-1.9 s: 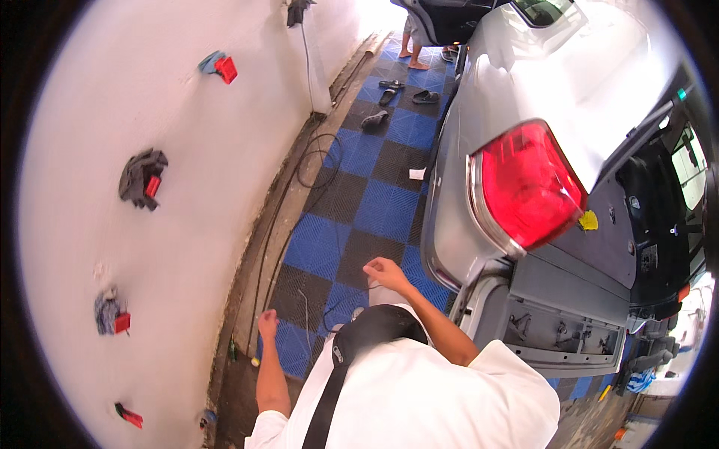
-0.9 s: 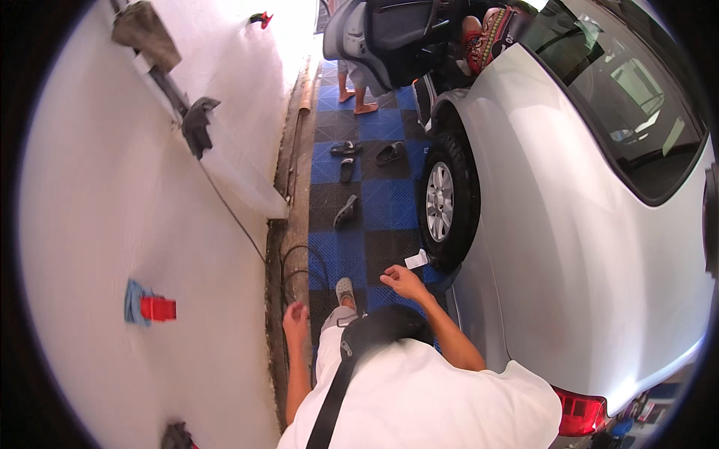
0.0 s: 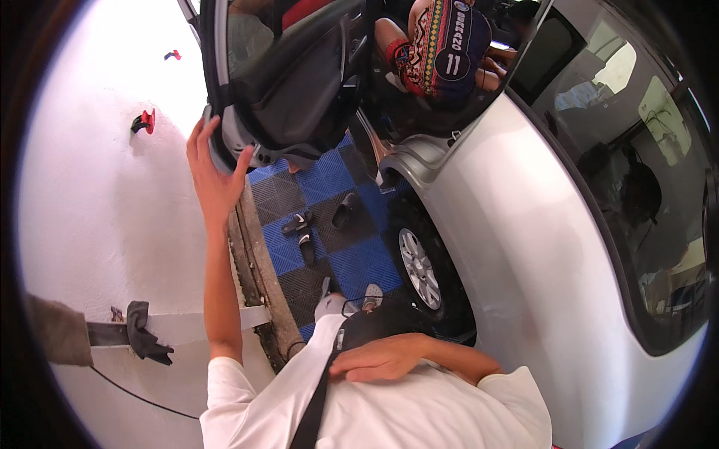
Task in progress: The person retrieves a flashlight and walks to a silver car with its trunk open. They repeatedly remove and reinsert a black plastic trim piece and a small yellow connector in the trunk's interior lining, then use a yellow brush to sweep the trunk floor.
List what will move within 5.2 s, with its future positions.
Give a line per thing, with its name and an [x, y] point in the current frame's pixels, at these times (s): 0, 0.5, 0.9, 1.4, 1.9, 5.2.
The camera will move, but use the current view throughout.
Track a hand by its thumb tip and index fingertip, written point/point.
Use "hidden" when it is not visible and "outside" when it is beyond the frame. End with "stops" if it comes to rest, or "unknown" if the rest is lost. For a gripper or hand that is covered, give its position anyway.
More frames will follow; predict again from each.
car door with black inner panel: [286, 73] [266, 83] [265, 99] [261, 104] [264, 103] hidden
left hand: [248, 148]/[215, 121] [247, 85]/[185, 81] [210, 100]/[175, 110] [206, 113]/[179, 125] [201, 118]/[165, 125] outside
right hand: [349, 380]/[334, 376] [288, 239]/[278, 254] [270, 162]/[261, 187] [291, 131]/[270, 162] [287, 131]/[278, 158] unknown

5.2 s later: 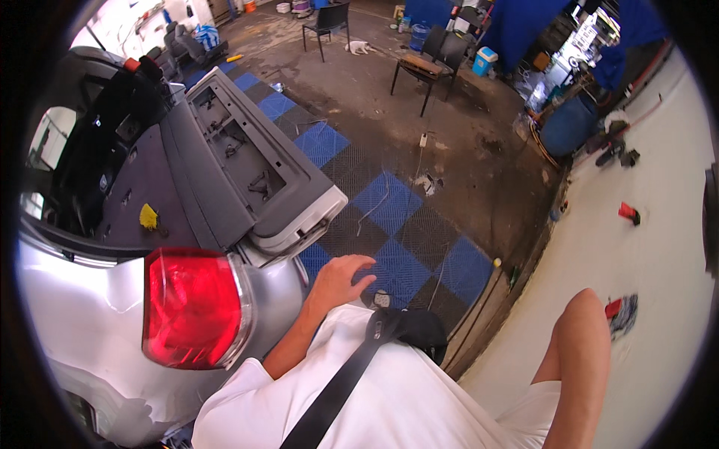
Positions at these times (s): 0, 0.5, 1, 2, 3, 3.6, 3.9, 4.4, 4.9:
left hand: [372, 278]/[371, 262] [358, 191]/[350, 180] [359, 143]/[348, 135] [292, 149]/[281, 157] [263, 168]/[266, 185] [261, 174]/[268, 190] [258, 171]/[265, 188] [254, 170]/[267, 184] [252, 168]/[266, 183]

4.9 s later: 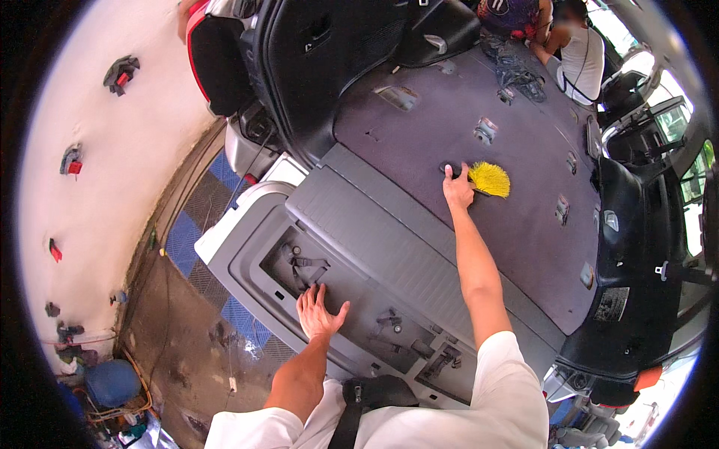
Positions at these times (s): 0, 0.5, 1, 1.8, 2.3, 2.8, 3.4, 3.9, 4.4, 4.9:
yellow-bristled brush with black handle: [481, 177] [472, 190] [402, 140] [357, 103] [339, 144] [275, 208] [491, 202] [325, 217] [307, 207] [432, 214]
right hand: [447, 167]/[466, 166] [470, 213]/[478, 206] [406, 153]/[421, 127] [371, 115]/[366, 97] [361, 145]/[353, 128] [306, 226]/[291, 206] [478, 219]/[491, 204] [350, 241]/[349, 216] [339, 235]/[340, 210] [416, 226]/[437, 221]

